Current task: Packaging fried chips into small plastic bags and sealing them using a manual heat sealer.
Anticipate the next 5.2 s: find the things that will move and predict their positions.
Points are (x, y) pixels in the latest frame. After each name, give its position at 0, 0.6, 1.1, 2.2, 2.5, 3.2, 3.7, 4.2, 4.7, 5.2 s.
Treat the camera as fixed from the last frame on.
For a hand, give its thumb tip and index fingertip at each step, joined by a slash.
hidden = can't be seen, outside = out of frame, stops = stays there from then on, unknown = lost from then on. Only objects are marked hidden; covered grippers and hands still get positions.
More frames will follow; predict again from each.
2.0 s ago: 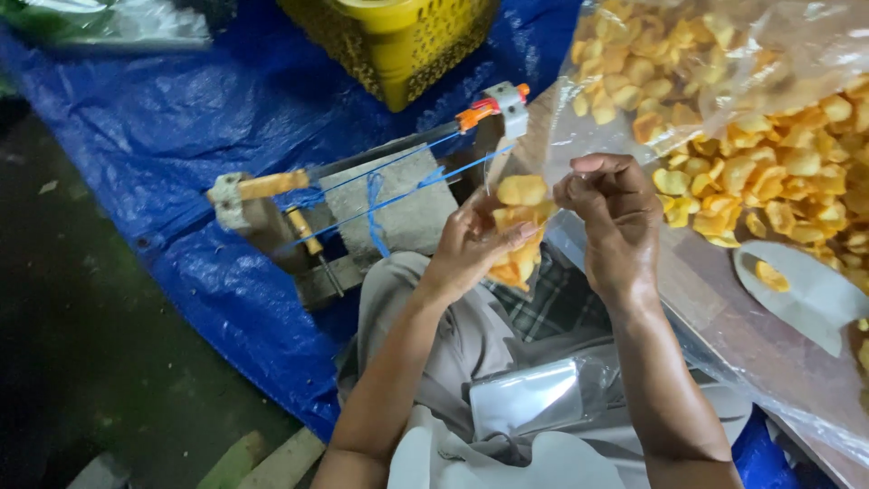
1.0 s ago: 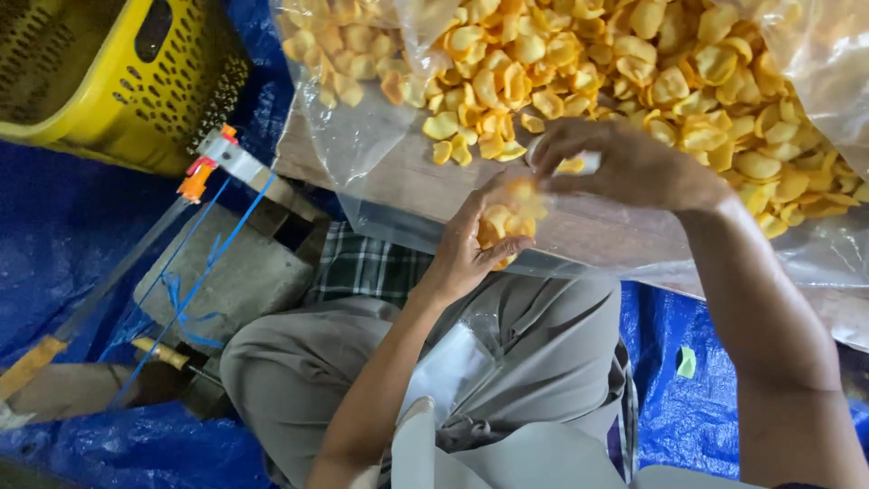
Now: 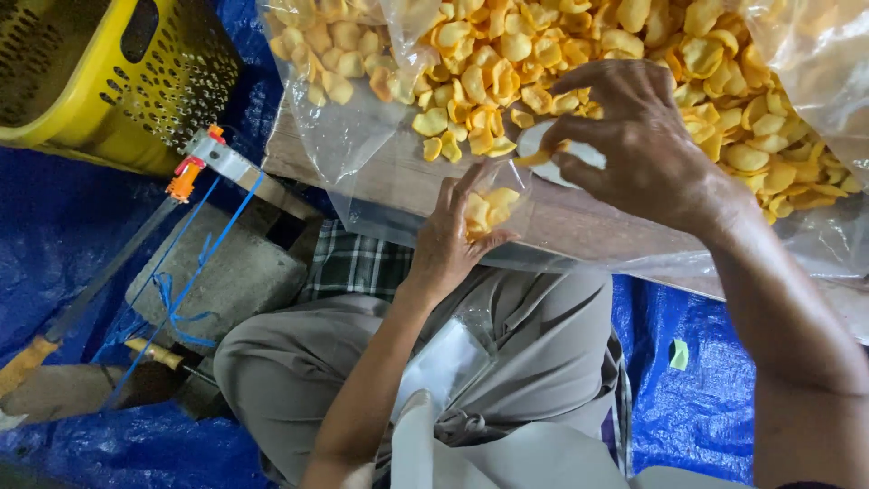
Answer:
small clear bag of chips: (494, 206) (450, 204) (379, 248) (294, 275) (284, 268) (277, 266) (231, 198) hidden hidden hidden
single yellow chip: (534, 158) (411, 207) hidden hidden hidden hidden hidden hidden hidden hidden
left hand: (518, 237)/(480, 164) (442, 229)/(395, 167) (233, 254)/(254, 244) (144, 310)/(145, 330) (144, 304)/(148, 327) (144, 306)/(145, 328) (207, 319)/(227, 308) (416, 221)/(454, 189) (498, 301)/(469, 246) (456, 316)/(451, 318)
right hand: (559, 153)/(551, 148) (435, 177)/(438, 171) (311, 211)/(318, 226) (204, 252)/(218, 253) (200, 244)/(207, 245) (199, 241)/(207, 239) (156, 141)/(162, 140) (442, 259)/(440, 206) (587, 217)/(580, 208) (493, 304)/(489, 293)

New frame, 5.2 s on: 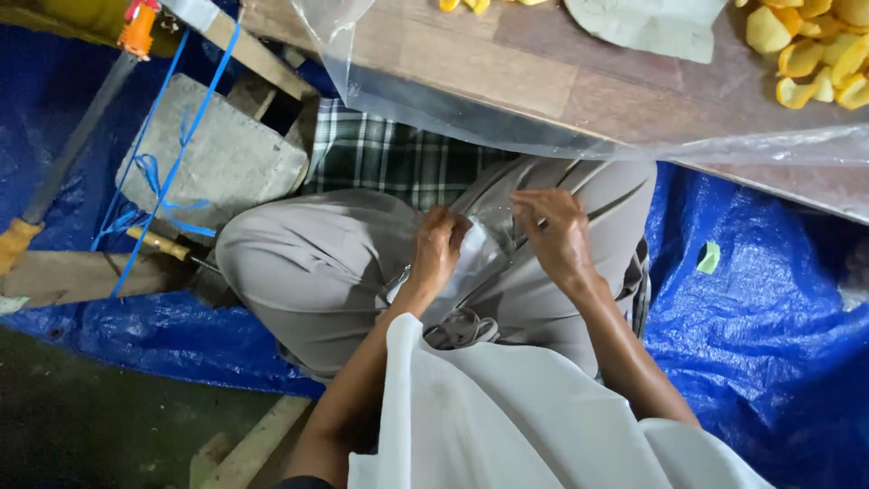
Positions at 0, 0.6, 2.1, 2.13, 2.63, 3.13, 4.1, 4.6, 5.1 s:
small clear plastic bag: (486, 238) (506, 219) (430, 122) (429, 122) (414, 142) (401, 132) outside outside (619, 68)
grey scoop with red underside: (645, 22) (645, 22) (647, 17) (650, 15) (692, 24) outside outside outside outside
left hand: (471, 225)/(465, 227) (504, 223)/(491, 226) (414, 142)/(418, 136) (413, 142)/(416, 133) (404, 175)/(406, 149) (387, 159)/(391, 144) (519, 18)/outside (558, 33)/outside (570, 125)/(604, 75)
right hand: (515, 212)/(512, 199) (526, 207)/(524, 202) (713, 15)/(744, 0) (709, 16)/(739, 7) (761, 31)/(764, 28) outside outside unknown

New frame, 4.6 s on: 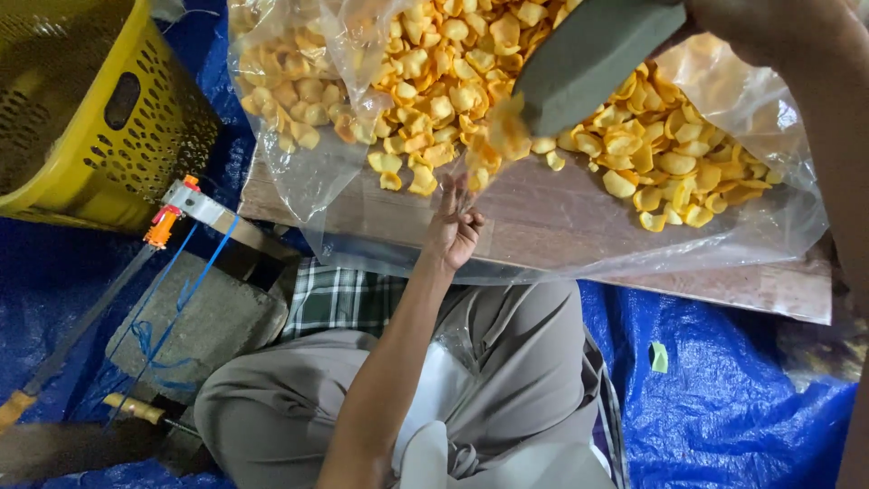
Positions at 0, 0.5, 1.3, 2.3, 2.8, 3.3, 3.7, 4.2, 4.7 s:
small clear plastic bag: (489, 152) (494, 225) (440, 189) (474, 164) (496, 154) (483, 188) (463, 194) (414, 224) (340, 246)
grey scoop with red underside: (607, 88) (620, 119) (523, 144) hidden hidden (553, 106) (542, 162) (532, 158) (532, 158)
left hand: (468, 201)/(448, 173) (472, 262)/(488, 229) (466, 210)/(445, 186) (478, 193)/(454, 157) (506, 196)/(477, 162) (501, 203)/(486, 169) (490, 212)/(465, 170) (396, 201)/(401, 171) (351, 243)/(325, 211)

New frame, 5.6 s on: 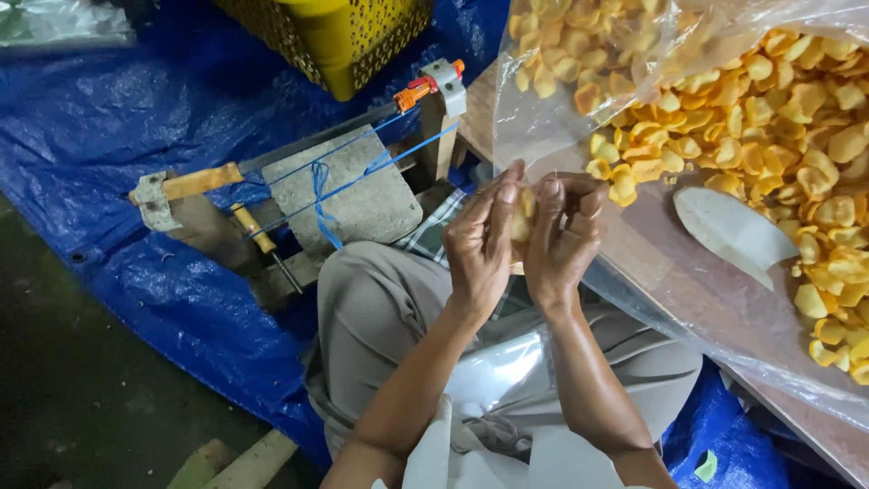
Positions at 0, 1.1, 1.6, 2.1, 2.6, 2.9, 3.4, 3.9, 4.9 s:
small clear plastic bag: (523, 217) (402, 209) (369, 222) (357, 209) (358, 203) (360, 206) (402, 134) outside hidden
left hand: (513, 190)/(522, 169) (363, 197)/(351, 172) (311, 186)/(300, 205) (299, 184)/(286, 206) (300, 180)/(287, 201) (305, 187)/(292, 207) (353, 255)/(367, 261) (554, 253)/(578, 254) (524, 367)/(520, 337)
right hand: (556, 182)/(547, 182) (425, 185)/(426, 167) (375, 165)/(387, 170) (372, 156)/(373, 159) (374, 153)/(375, 152) (375, 157)/(373, 158) (508, 136)/(519, 131) (533, 339)/(507, 268) (680, 335)/(685, 326)

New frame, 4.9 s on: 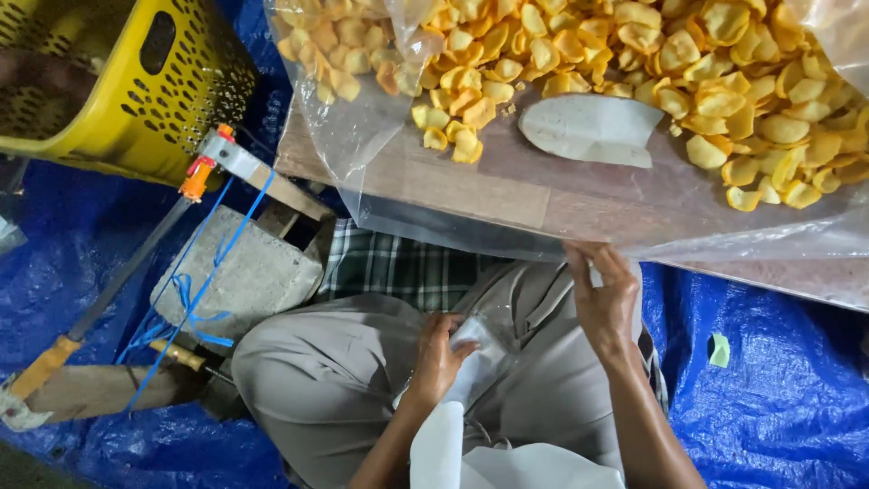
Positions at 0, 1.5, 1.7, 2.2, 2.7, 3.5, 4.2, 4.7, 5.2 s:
small clear plastic bag: (478, 340) (516, 299) (518, 296) (517, 269) (524, 265) (458, 234) (399, 217) (405, 217) (431, 167)
grey scoop with red underside: (591, 129) (591, 129) (591, 129) (591, 129) (591, 129) (591, 129) (553, 170) (527, 104) (578, 76)
left hand: (478, 346)/(459, 320) (469, 322)/(469, 321) (469, 316)/(471, 310) (461, 272)/(460, 278) (468, 276)/(470, 275) (430, 251)/(431, 248) (388, 248)/(396, 249) (389, 252)/(399, 243) (409, 208)/(422, 198)
right hand: (567, 254)/(567, 244) (576, 287)/(571, 291) (569, 289)/(564, 287) (580, 261)/(575, 267) (585, 248)/(584, 250) (613, 144)/(626, 133) (605, 177)/(599, 146) (558, 116)/(554, 113) (623, 85)/(624, 68)

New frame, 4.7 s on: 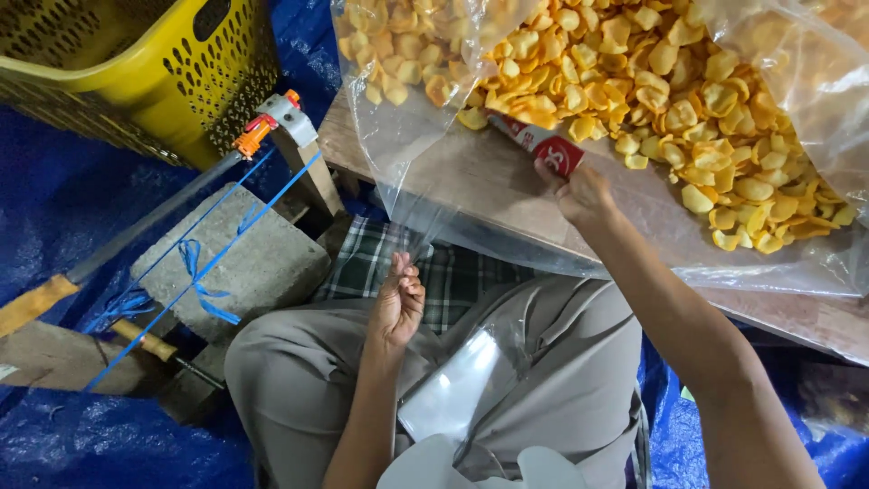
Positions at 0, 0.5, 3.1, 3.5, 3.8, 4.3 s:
small clear plastic bag: (414, 228) (448, 183) (570, 154) (536, 185) (468, 181) (481, 180)
grey scoop with red underside: (536, 140) (598, 120) hidden (708, 61) (600, 195) (580, 123)
left hand: (394, 261)/(405, 253) (423, 219)/(435, 212) (533, 191)/(553, 186) (531, 233)/(525, 191) (492, 202)/(472, 164) (501, 186)/(476, 157)
right hand: (564, 153)/(559, 151) (627, 132)/(628, 118) unknown

